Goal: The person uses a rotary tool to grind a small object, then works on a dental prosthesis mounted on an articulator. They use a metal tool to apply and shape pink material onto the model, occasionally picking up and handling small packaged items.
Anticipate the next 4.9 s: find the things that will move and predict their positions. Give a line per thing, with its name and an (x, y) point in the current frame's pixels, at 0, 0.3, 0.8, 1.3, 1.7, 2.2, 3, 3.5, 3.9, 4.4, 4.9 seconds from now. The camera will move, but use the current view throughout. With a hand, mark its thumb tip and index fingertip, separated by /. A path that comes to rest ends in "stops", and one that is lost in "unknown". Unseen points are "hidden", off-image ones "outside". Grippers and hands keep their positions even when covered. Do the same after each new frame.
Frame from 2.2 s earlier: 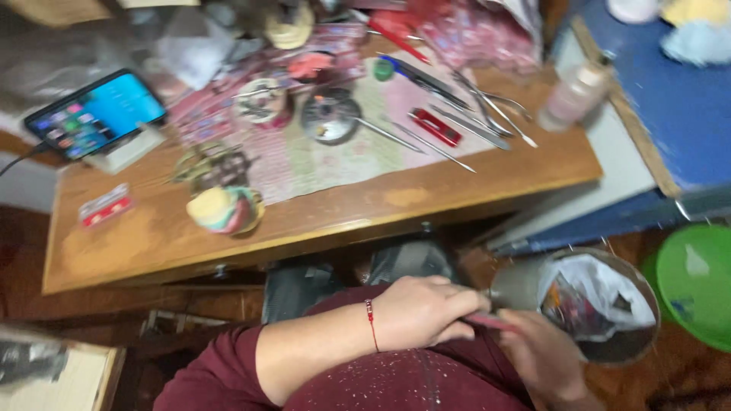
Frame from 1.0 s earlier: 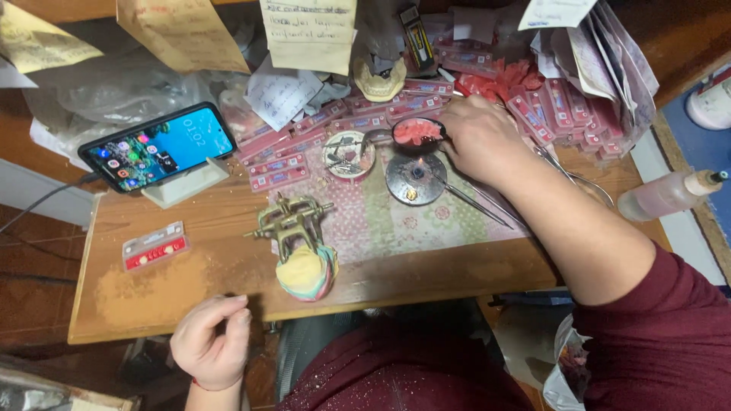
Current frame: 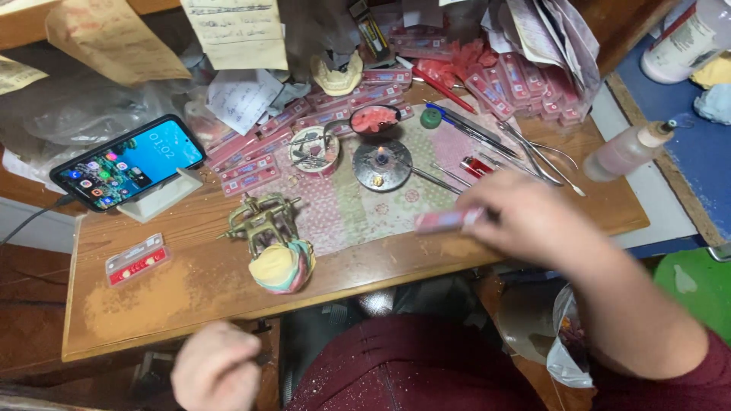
pink tooth case with a row of teeth: (451, 219) (413, 251) (408, 255) (404, 245) (425, 238) (471, 223) (457, 235) (482, 233) (482, 233) (482, 233) (473, 231)
clear tooth case with nearly empty red insert: (137, 259) (137, 259) (137, 259) (137, 259) (137, 259) (137, 262) (377, 254) stops
left hand: (255, 346)/(251, 336) (405, 306)/(402, 279) (399, 268)/(398, 248) (400, 265)/(394, 229) (380, 318)/(373, 279) (141, 277)/(125, 274) (366, 274)/(365, 267) (369, 265)/(363, 265) stops
right hand: (468, 225)/(460, 205) (430, 259)/(422, 240) (424, 267)/(409, 246) (414, 233)/(417, 230) (439, 230)/(444, 233) (501, 239)/(500, 230) (446, 252)/(447, 244) (389, 262)/(389, 249) (391, 249)/(392, 237) (393, 268)/(387, 250) (399, 255)/(403, 242)

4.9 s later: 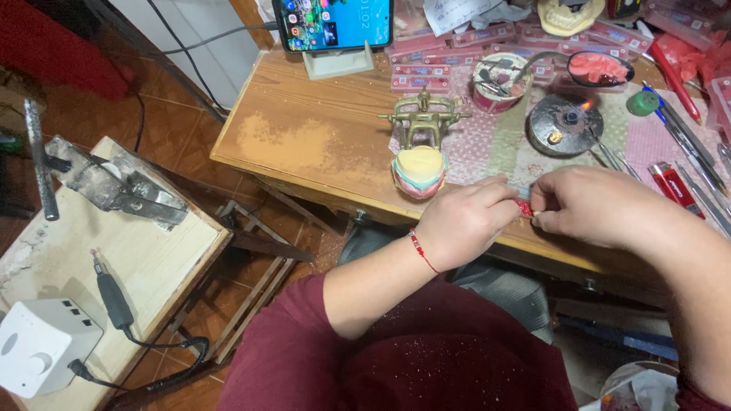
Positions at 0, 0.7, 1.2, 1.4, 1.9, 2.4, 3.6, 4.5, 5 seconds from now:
pink tooth case with a row of teeth: (655, 234) (641, 224) (635, 225) (638, 225) (640, 226) hidden (640, 220) stops
clear tooth case with nearly empty red insert: (522, 204) (519, 190) (519, 190) (519, 190) (519, 190) (523, 194) (497, 190) (502, 198) (547, 191)
left hand: (508, 217)/(511, 211) (585, 239)/(608, 221) (585, 247)/(610, 236) (587, 246)/(609, 236) (589, 249)/(612, 237) (494, 230)/(490, 219) (488, 226)/(487, 217) (491, 225)/(495, 213) (530, 238)/(541, 223)
right hand: (537, 223)/(545, 213) (668, 252)/(670, 240) (646, 253)/(654, 241) (662, 248)/(664, 243) (656, 241)/(668, 243) (578, 207)/(581, 203) (501, 213)/(504, 203) (500, 214)/(505, 205) (632, 229)/(641, 221)

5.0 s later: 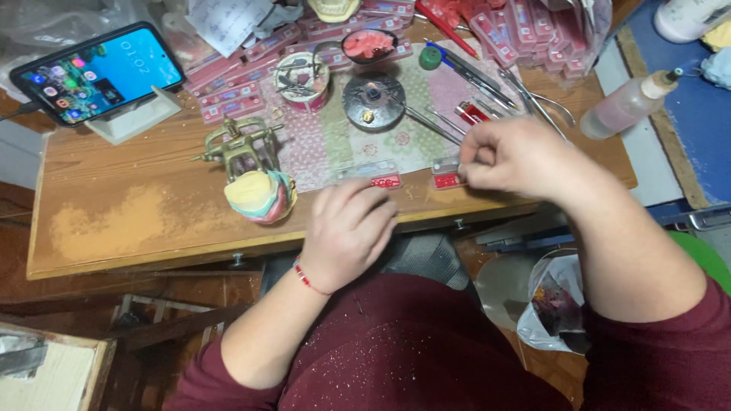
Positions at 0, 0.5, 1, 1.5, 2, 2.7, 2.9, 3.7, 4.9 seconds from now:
brass articulator with denture model: (254, 175) (254, 175) (254, 175) (254, 175) (254, 175) (254, 175) (254, 175) (254, 175) (270, 185)
left hand: (390, 217)/(389, 201) (432, 215)/(443, 186) (431, 216)/(442, 186) (433, 212)/(442, 185) (433, 209)/(439, 186) (434, 227)/(432, 210) (436, 232)/(433, 214) (357, 287)/(348, 275) (296, 243)/(245, 191)
right hand: (466, 173)/(472, 163) (458, 188)/(460, 182) (458, 180)/(456, 172) (454, 172)/(459, 163) (475, 176)/(479, 165) (485, 201)/(465, 183) (484, 199)/(468, 183) (420, 39)/(419, 31) (553, 289)/(561, 275)

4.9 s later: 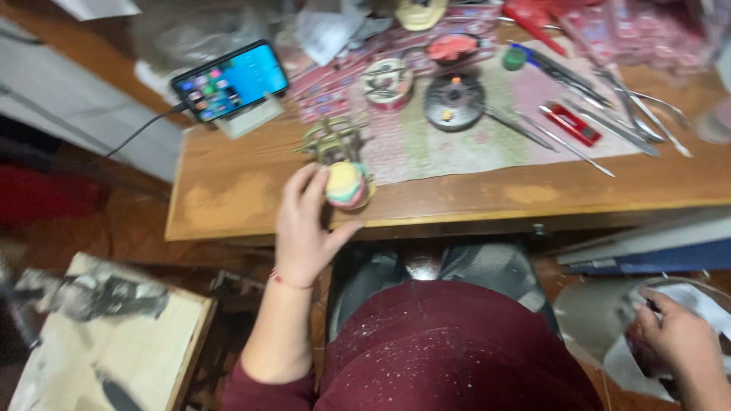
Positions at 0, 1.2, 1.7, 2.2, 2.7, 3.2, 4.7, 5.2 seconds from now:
brass articulator with denture model: (342, 168) (313, 207) (349, 167) (384, 152) stops
metal wax spatula: (520, 129) (520, 129) (511, 77) (510, 84) (506, 86) (507, 83) (500, 83) (492, 95)
left hand: (358, 219)/(321, 169) (318, 252)/(289, 163) (307, 170)/(351, 133) (340, 129)/(387, 122) (344, 125)/(371, 114) (349, 123)/(375, 114) stops
right hand: (636, 311)/(648, 296) (529, 142)/(519, 141) (515, 77)/(502, 82) (519, 85)/(502, 89) (524, 82)/(500, 91) (525, 80)/(501, 90) (522, 81)/(499, 90) (501, 103)/(482, 102)

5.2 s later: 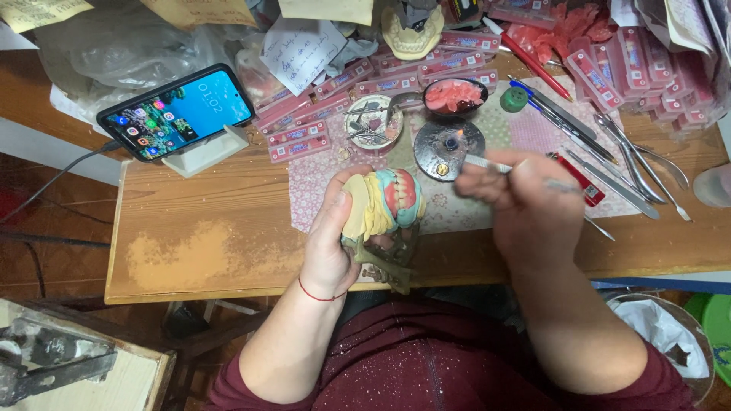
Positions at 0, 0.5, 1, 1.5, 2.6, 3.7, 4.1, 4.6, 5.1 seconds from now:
metal wax spatula: (520, 175) (485, 210) (485, 213) (487, 214) (485, 206) (548, 114) (546, 118) (525, 136) (490, 199)
right hand: (519, 166)/(496, 161) (454, 207)/(473, 205) (453, 209)/(472, 206) (454, 211)/(470, 208) (465, 199)/(476, 199) (547, 97)/(524, 103) (559, 101)/(534, 106) (541, 120)/(515, 125) (501, 188)/(477, 203)

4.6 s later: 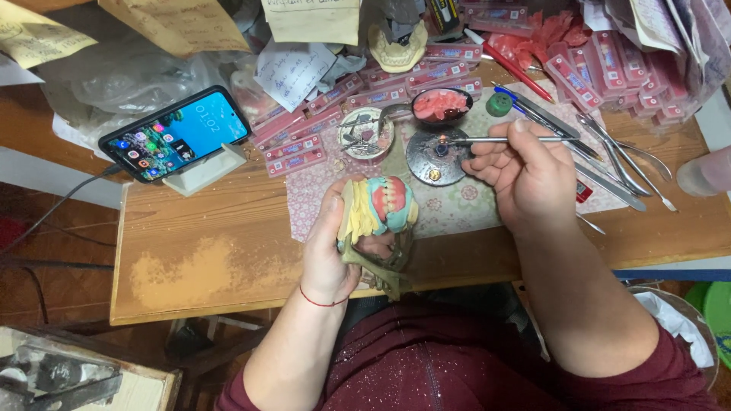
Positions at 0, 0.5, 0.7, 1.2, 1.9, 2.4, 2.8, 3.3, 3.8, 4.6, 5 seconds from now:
metal wax spatula: (508, 139) (476, 202) (478, 202) (473, 216) (479, 207) (476, 194) (473, 193) (508, 163) (533, 118) (483, 186) (472, 195)
right hand: (522, 123)/(498, 130) (486, 191)/(465, 206) (486, 194)/(467, 205) (480, 211)/(462, 219) (496, 201)/(467, 205) (487, 178)/(462, 192) (484, 178)/(463, 188) (520, 147)/(497, 153) (533, 103)/(510, 109) (500, 168)/(475, 180) (486, 186)/(461, 199)

